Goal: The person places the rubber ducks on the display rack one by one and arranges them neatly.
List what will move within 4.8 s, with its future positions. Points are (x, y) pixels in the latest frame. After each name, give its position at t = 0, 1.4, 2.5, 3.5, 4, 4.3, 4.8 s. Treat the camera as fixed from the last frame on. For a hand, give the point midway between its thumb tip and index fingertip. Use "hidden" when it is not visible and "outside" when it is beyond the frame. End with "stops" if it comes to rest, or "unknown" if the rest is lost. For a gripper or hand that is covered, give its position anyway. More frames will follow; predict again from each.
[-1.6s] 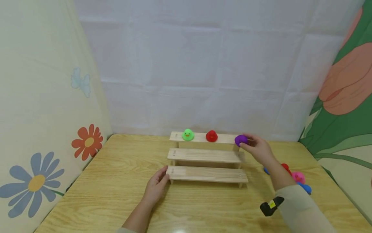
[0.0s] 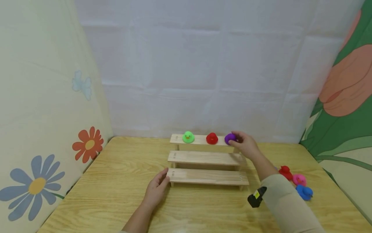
right hand: (218, 136) (233, 141) (259, 161) (268, 172) (266, 174) stops

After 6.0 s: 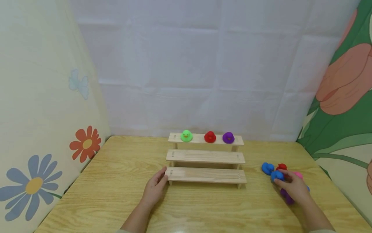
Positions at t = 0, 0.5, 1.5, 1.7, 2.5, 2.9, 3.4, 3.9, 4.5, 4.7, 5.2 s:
blue rubber duck: (277, 177) (276, 171) (252, 158) (246, 157) (222, 155) (212, 155) (202, 153) (193, 153) (187, 153) stops
right hand: (262, 172) (261, 168) (239, 156) (233, 154) (210, 152) (200, 152) (189, 150) (179, 150) (173, 150) stops

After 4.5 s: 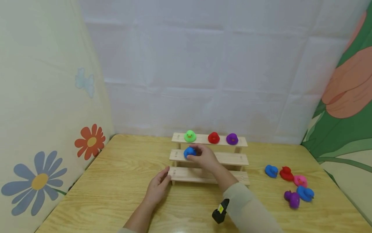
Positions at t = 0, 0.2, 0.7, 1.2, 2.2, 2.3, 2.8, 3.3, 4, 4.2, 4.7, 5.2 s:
right hand: (176, 150) (175, 150) (174, 150) (175, 150) (195, 150) (198, 151) (214, 154) (228, 157) (251, 165) (258, 169) (270, 178) (277, 183)

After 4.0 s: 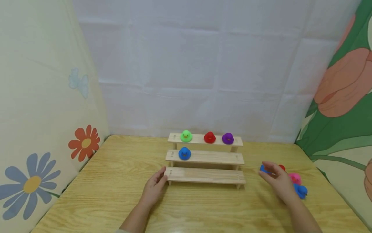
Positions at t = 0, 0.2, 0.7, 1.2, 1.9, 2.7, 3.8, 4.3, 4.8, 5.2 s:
purple rubber duck: (287, 197) (287, 197) (287, 197) (287, 197) (287, 196) (287, 192) (284, 192) (279, 189) (272, 184) (264, 178)
right hand: (247, 164) (253, 168) (265, 177) (272, 181) (270, 185) (269, 186) (264, 186) (263, 184) (255, 178) (248, 173)

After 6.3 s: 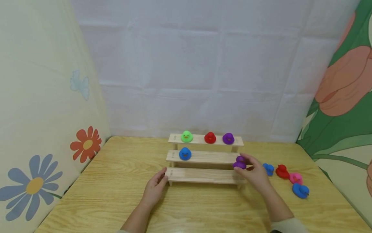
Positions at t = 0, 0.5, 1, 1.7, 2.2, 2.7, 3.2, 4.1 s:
purple rubber duck: (239, 163) (227, 157) (216, 155) (212, 154) stops
right hand: (225, 159) (212, 153) (201, 152) (197, 151) (196, 153) (196, 155) (197, 153) (209, 155)

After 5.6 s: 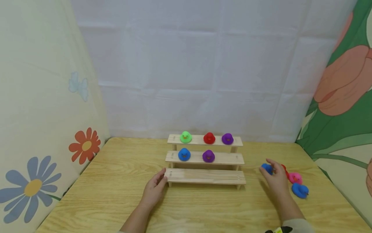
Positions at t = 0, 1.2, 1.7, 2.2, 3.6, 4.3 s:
blue rubber duck: (267, 169) hidden hidden hidden (254, 160) (242, 158)

